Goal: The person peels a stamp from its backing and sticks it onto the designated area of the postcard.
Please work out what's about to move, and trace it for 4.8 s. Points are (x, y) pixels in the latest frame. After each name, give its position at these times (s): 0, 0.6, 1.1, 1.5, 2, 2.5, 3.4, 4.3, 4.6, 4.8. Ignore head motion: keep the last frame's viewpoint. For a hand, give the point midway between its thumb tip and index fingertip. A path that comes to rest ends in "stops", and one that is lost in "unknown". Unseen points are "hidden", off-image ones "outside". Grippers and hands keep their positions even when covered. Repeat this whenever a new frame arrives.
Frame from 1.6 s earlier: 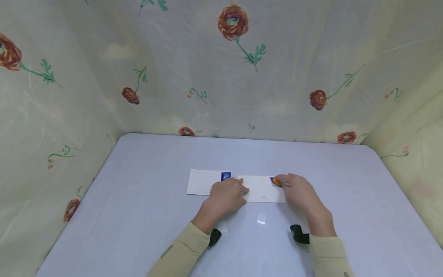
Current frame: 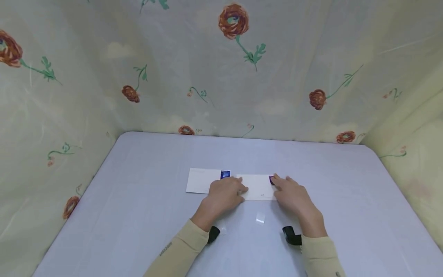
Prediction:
right hand: (280, 180) (283, 182) (284, 185) (284, 187) (283, 188) (282, 188) (279, 189) (279, 188) stops

